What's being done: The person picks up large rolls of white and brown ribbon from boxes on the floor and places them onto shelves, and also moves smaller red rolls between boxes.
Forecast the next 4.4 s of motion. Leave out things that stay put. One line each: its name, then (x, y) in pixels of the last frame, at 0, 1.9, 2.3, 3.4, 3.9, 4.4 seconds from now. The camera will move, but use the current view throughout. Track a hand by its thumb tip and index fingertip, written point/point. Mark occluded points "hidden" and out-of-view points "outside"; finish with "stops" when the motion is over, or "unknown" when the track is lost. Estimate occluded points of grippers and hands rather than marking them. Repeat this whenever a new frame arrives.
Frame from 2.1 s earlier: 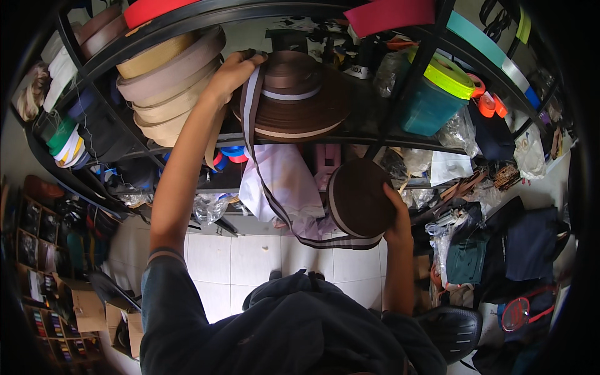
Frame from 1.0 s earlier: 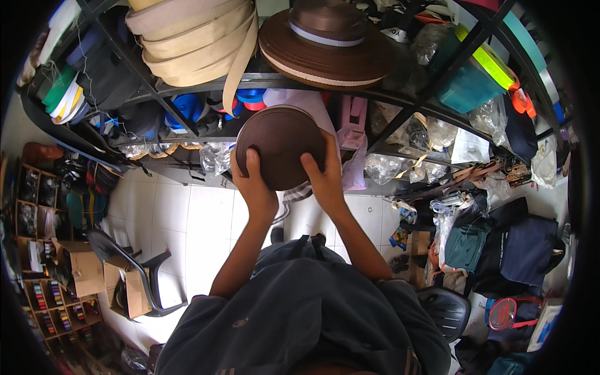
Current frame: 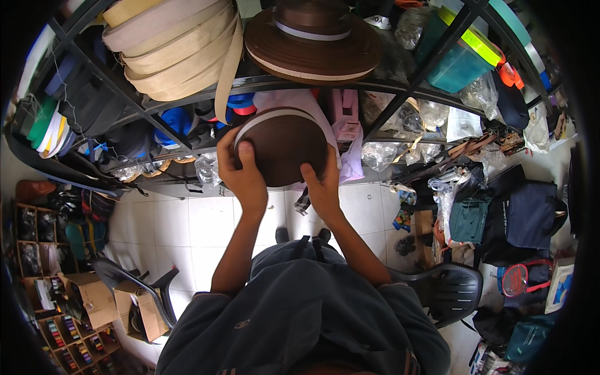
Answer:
brown ribbon roll with white stripe: (282, 147) (283, 159) (287, 147) (310, 140) (315, 147) (306, 122)
left hand: (249, 141)/(243, 129) (279, 150)/(268, 125) (251, 143)/(251, 134) (267, 141)/(273, 131) (319, 133)/(302, 114) (274, 125)/(264, 114)
right hand: (299, 165)/(317, 137) (297, 169)/(315, 141) (306, 156)/(324, 139) (326, 145)/(350, 124) (323, 149)/(341, 118) (322, 138)/(336, 112)

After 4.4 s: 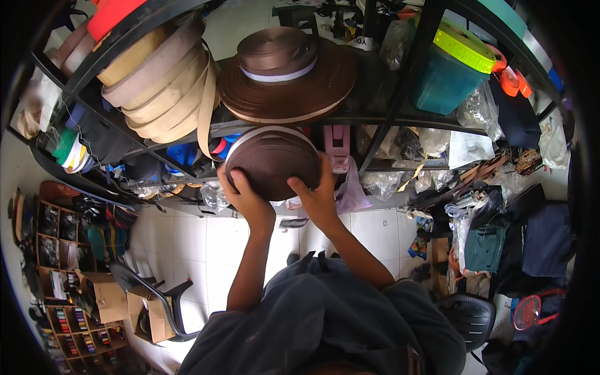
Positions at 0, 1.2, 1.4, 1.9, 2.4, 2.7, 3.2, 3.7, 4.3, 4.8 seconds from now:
brown ribbon roll with white stripe: (273, 164) (290, 170) (287, 192) (295, 174) (274, 46) (268, 29) (269, 35) (276, 33) (289, 31) (289, 31)
left hand: (240, 169)/(237, 156) (267, 171)/(254, 147) (291, 192)/(287, 167) (261, 183)/(258, 173) (268, 66)/(218, 38) (238, 24)/(228, 32) (228, 35)/(235, 40) (245, 31)/(238, 42) (191, 251)/(211, 262) (184, 335)/(185, 330)
right hand: (287, 179)/(305, 151) (305, 172)/(320, 139) (290, 199)/(293, 157) (322, 163)/(330, 150) (306, 18)/(307, 16) (286, 9)/(297, 9) (300, 8)/(300, 13) (310, 9)/(305, 16) (246, 195)/(241, 185) (197, 259)/(194, 253)

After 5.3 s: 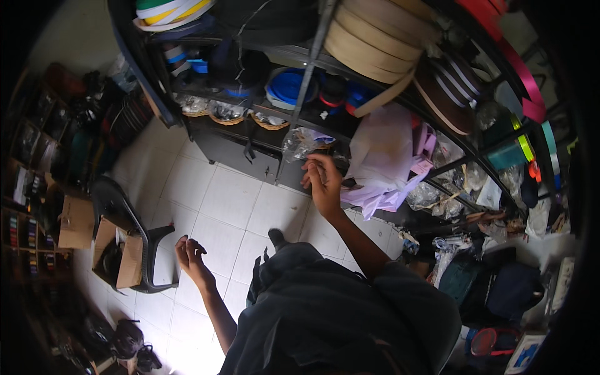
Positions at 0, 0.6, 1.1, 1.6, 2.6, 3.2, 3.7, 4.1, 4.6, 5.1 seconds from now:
large dark brown ribbon roll: hidden hidden hidden hidden hidden hidden hidden hidden (24, 187) (42, 184)
left hand: (190, 240)/(189, 236) (154, 316)/(153, 305) (125, 359)/(124, 351) (108, 360)/(109, 357) (58, 321)/(59, 319) (38, 276)/(41, 275) (29, 228)/(28, 223) (32, 200)/(29, 188) (26, 212)/(23, 199) (42, 179)/(44, 174)
right hand: (311, 166)/(310, 158) (148, 247)/(144, 237) (107, 313)/(109, 309) (82, 318)/(86, 319) (68, 307)/(69, 307) (40, 255)/(42, 255) (36, 232)/(37, 230) (35, 217)/(37, 216) (24, 206)/(28, 200) (29, 207)/(33, 204)

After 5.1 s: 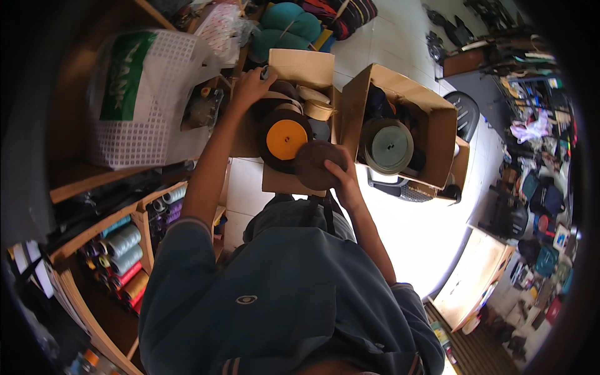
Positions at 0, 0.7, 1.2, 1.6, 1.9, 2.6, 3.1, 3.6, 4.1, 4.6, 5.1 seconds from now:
small brown ribbon roll: (321, 165) (294, 148) (299, 151) (302, 152) (300, 148) (297, 144) (302, 134) (327, 151) (350, 173) (401, 239) (422, 274)
large dark brown ribbon roll: (278, 92) (282, 89) (284, 93) (280, 92) (236, 78) (261, 106) (266, 99) (260, 100) (279, 128) (382, 228) (425, 251)
left hand: (275, 81)/(261, 70) (281, 96)/(273, 80) (280, 104)/(272, 84) (279, 100)/(271, 87) (246, 81)/(229, 76) (242, 102)/(249, 96) (257, 85)/(263, 87) (246, 84)/(253, 85) (260, 128)/(259, 112) (371, 226)/(372, 205) (420, 247)/(421, 231)
right hand: (327, 163)/(329, 147) (301, 146)/(308, 133) (308, 150)/(314, 139) (310, 152)/(316, 140) (308, 148)/(314, 136) (298, 140)/(305, 129) (317, 131)/(317, 118) (342, 150)/(336, 137) (367, 174)/(356, 160) (411, 244)/(405, 228) (425, 279)/(422, 268)

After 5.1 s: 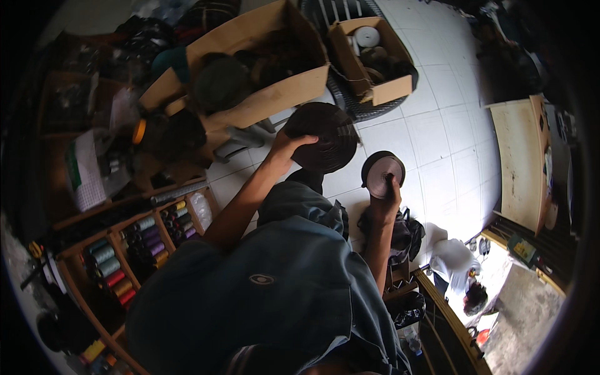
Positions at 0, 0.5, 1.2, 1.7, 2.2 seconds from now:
small brown ribbon roll: (383, 174) (453, 160) (505, 110) (508, 58) (508, 31)
large dark brown ribbon roll: (321, 138) (429, 104) (483, 81) (491, 35) (478, 2)
left hand: (315, 139)/(314, 122) (427, 102)/(424, 89) (484, 79)/(478, 72) (488, 34)/(488, 29) outside
right hand: (395, 178)/(387, 167) (461, 166)/(453, 156) (512, 112)/(503, 104) (514, 59)/(505, 55) (515, 36)/(507, 31)

